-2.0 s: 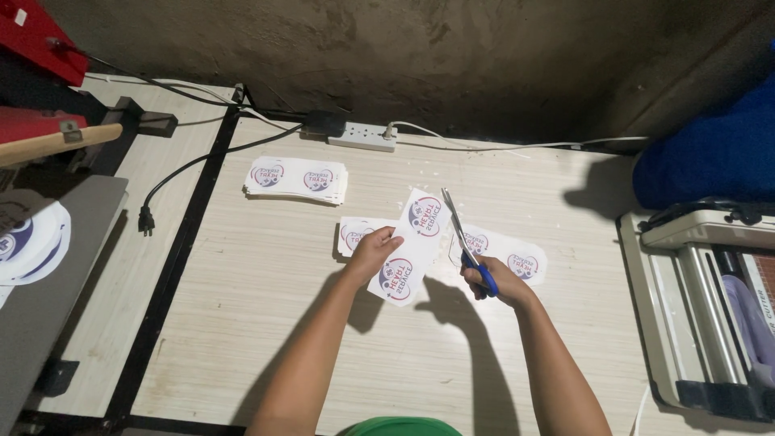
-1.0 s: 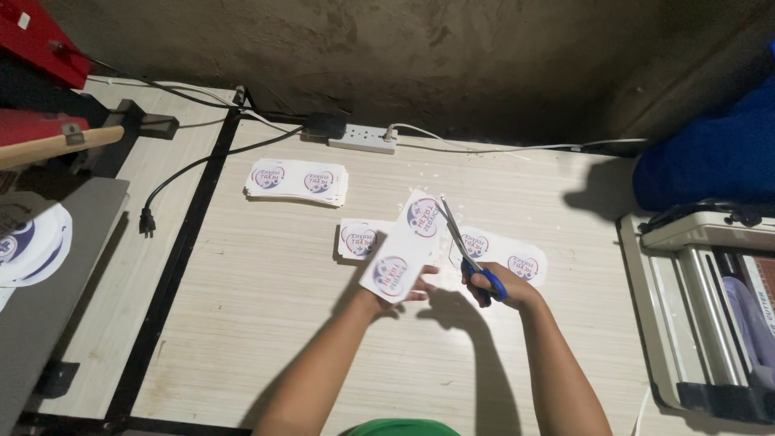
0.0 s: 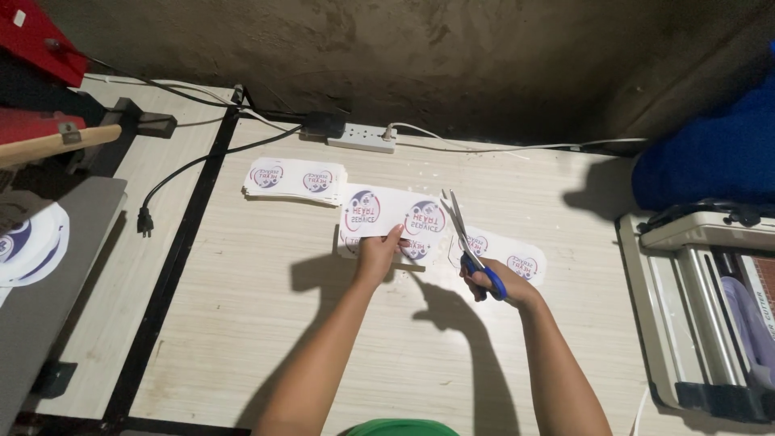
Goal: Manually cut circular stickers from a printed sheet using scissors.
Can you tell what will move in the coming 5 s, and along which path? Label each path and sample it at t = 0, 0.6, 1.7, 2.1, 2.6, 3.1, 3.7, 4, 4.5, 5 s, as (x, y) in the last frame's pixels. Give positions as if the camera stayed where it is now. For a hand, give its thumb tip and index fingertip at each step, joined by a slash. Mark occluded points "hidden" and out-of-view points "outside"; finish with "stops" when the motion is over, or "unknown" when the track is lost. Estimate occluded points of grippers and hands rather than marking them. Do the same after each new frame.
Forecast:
blue-handled scissors: (466, 247) (465, 248) (476, 242) (474, 240) (480, 235) (541, 226) (547, 250) (548, 252) (497, 243) (468, 234)
white sheet with two round logos: (392, 216) (395, 211) (420, 234) (420, 236) (422, 247) (467, 223) (494, 254) stops
left hand: (401, 228)/(403, 229) (402, 227)/(401, 242) (407, 231)/(406, 221) (407, 232)/(406, 222) (409, 242)/(408, 228) (404, 237)/(394, 221) (396, 270)/(397, 249) (386, 256)/(393, 252) (390, 251)/(387, 252) (387, 250)/(385, 250)
right hand: (475, 274)/(464, 275) (472, 276)/(467, 278) (478, 264)/(468, 265) (474, 263)/(467, 265) (476, 254)/(469, 259) (512, 233)/(518, 230) (538, 267)/(546, 267) (535, 270)/(545, 266) (477, 256)/(484, 263) (446, 243)/(449, 250)

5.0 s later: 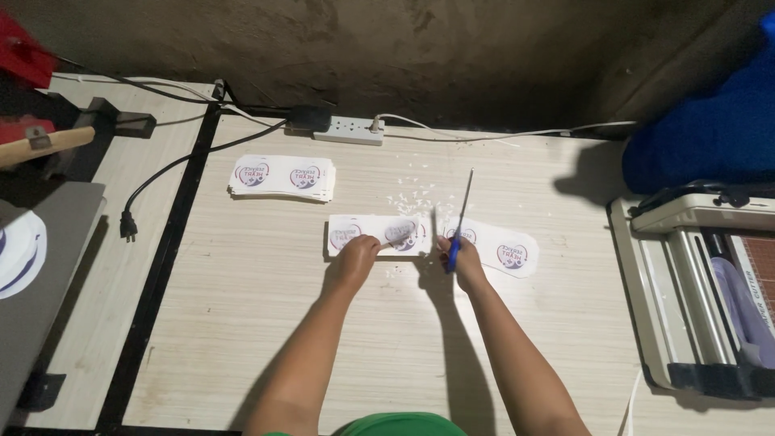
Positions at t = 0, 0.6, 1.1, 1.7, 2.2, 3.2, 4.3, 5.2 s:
blue-handled scissors: (460, 226) (466, 221) (454, 252) (443, 250) (445, 254) (455, 233) (498, 209) (441, 253)
white sheet with two round logos: (377, 233) (398, 225) (382, 211) (377, 210) (376, 210) (403, 232) (420, 220) (380, 203)
left hand: (379, 247)/(377, 247) (410, 261)/(404, 262) (380, 225)/(385, 234) (376, 224)/(382, 231) (364, 219)/(369, 212) (386, 230)/(387, 217) (348, 226)/(394, 231) (377, 216)/(379, 223)
right hand: (439, 237)/(442, 243) (440, 241)/(445, 241) (452, 270)/(441, 271) (444, 277)/(440, 279) (438, 280)/(445, 281) (454, 258)/(453, 261) (466, 226)/(470, 228) (447, 281)/(430, 279)

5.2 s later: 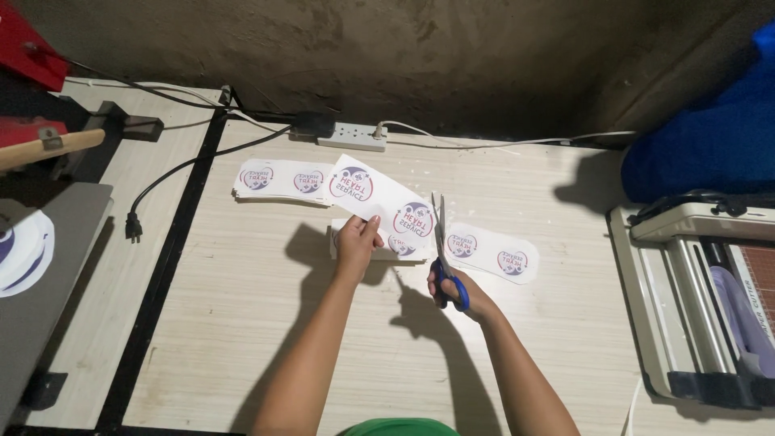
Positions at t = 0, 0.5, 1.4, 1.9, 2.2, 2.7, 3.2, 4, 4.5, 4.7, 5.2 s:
blue-handled scissors: (442, 256) (443, 255) (449, 240) (455, 233) (455, 233) (473, 218) (570, 252) (554, 253) (547, 249) (580, 241) (572, 250)
white sheet with two round logos: (383, 203) (383, 205) (398, 225) (408, 238) (408, 239) (418, 271) (501, 242) (488, 256) (495, 250) (518, 243) (502, 253)
stack of round-cornered logo sheets: (488, 256) (488, 256) (488, 256) (488, 256) (488, 256) (488, 256) (488, 256) (493, 249) (501, 243) (524, 233) (508, 240)
left hand: (379, 218)/(381, 225) (377, 219)/(381, 225) (384, 224)/(384, 209) (393, 232)/(396, 220) (394, 233)/(396, 220) (414, 260)/(420, 246) (410, 254)/(413, 246) (459, 252)/(443, 244) (463, 246)/(460, 235) (470, 242)/(479, 233) (460, 248)/(463, 241)
right hand: (447, 283)/(430, 281) (448, 279)/(433, 280) (456, 267)/(441, 267) (459, 260)/(452, 261) (458, 260)/(455, 263) (452, 242)/(461, 236) (546, 252)/(554, 250) (529, 265)/(537, 266) (532, 267)/(535, 258) (544, 256)/(553, 244) (541, 261)/(547, 257)

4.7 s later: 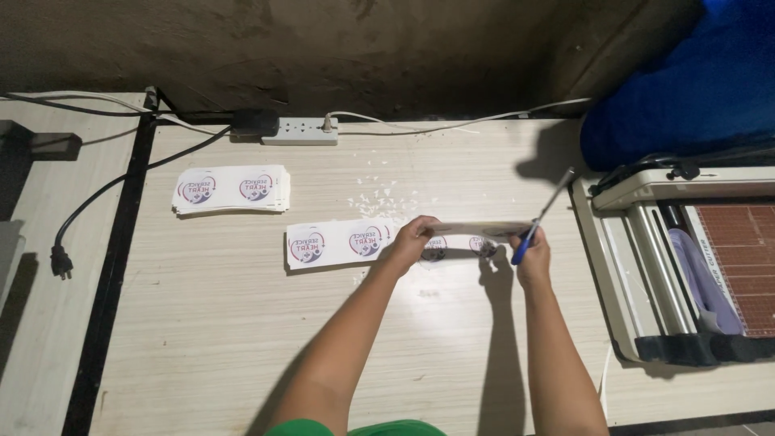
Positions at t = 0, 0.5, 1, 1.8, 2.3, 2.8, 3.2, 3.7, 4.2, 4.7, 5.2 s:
blue-handled scissors: (539, 219) (532, 229) (509, 221) (507, 229) (534, 224) (519, 231) (528, 226) (534, 229) (539, 223) (512, 228) (502, 225)
white sheet with two round logos: (480, 228) (465, 239) (458, 256) (464, 270) (473, 236) (460, 242) (469, 248) (468, 248) (469, 226) (461, 257) (456, 257)
stack of round-cornered logo sheets: (480, 230) (464, 240) (458, 252) (463, 261) (472, 238) (460, 243) (469, 250) (468, 249) (469, 227) (461, 258) (456, 259)
left hand: (431, 233)/(440, 222) (422, 239)/(425, 232) (425, 254)/(405, 236) (445, 259)/(429, 240) (433, 238)/(434, 229) (418, 239)/(415, 223) (425, 259)/(422, 255) (404, 290)/(405, 276) (420, 293)/(415, 267) (375, 258)/(376, 238) (351, 256)/(352, 244)
right hand: (506, 237)/(513, 225) (503, 243)/(509, 239) (499, 244)/(501, 235) (489, 251)/(497, 247) (502, 243)/(510, 233) (497, 245)/(502, 237) (508, 247)/(513, 243) (510, 248)/(518, 246) (510, 240)/(520, 237) (505, 249)/(502, 242) (497, 247)/(503, 245)

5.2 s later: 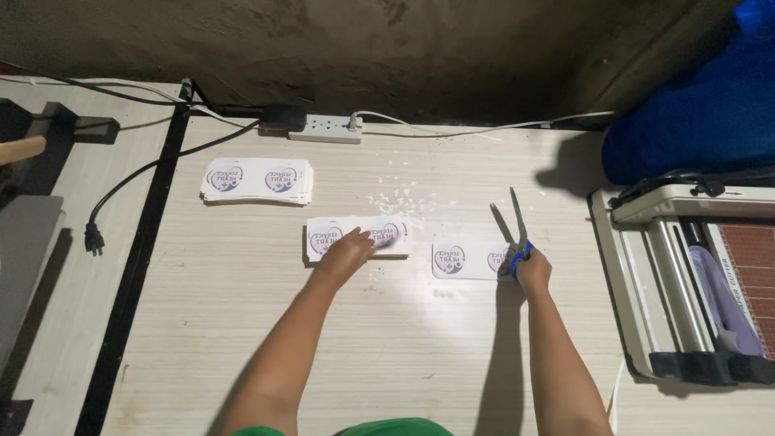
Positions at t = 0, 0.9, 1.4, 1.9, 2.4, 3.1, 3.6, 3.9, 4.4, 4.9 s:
blue-handled scissors: (522, 236) (445, 218) (443, 236) (428, 250) (432, 254) (444, 234) (442, 235) (444, 235) (465, 204) (442, 226)
white sheet with two round logos: (356, 236) (378, 245) (359, 227) (354, 216) (351, 213) (383, 239) (383, 241) (385, 247) (397, 236) (366, 229)
left hand: (372, 256)/(373, 244) (409, 288)/(405, 273) (371, 241)/(378, 238) (366, 231)/(371, 230) (355, 228)/(353, 226) (367, 239)/(373, 230) (369, 239)/(374, 229) (369, 242)/(373, 231) (362, 245)/(382, 245) (377, 239)/(381, 235)
right hand: (516, 258)/(522, 257) (424, 243)/(430, 243) (431, 255)/(433, 253) (435, 277)/(432, 278) (431, 281)/(438, 283) (451, 259)/(445, 263) (449, 260)/(444, 263) (442, 261)/(450, 266) (437, 231)/(441, 234) (421, 252)/(423, 253)

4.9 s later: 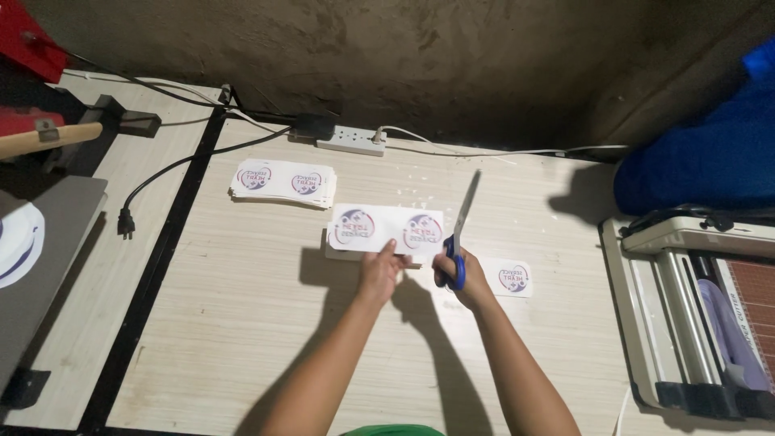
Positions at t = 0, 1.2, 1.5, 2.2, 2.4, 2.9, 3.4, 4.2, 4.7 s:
blue-handled scissors: (459, 234) (455, 246) (454, 247) (461, 242) (461, 240) (463, 238) (468, 237) (553, 261) (536, 266)
white sheet with two round logos: (387, 229) (384, 210) (386, 208) (409, 239) (409, 240) (411, 242) (411, 246) (485, 267) (486, 274)
left hand: (396, 240)/(401, 237) (386, 223)/(388, 234) (383, 218)/(386, 220) (400, 239)/(403, 226) (400, 240)/(404, 228) (400, 242)/(404, 230) (402, 243)/(405, 232) (390, 258)/(387, 249) (379, 262)/(387, 249)
right hand: (437, 256)/(439, 259) (461, 273)/(455, 275) (457, 274)/(455, 279) (465, 267)/(454, 267) (461, 266)/(456, 266) (463, 266)/(457, 265) (460, 261)/(465, 270) (525, 271)/(531, 270) (528, 286)/(537, 280)

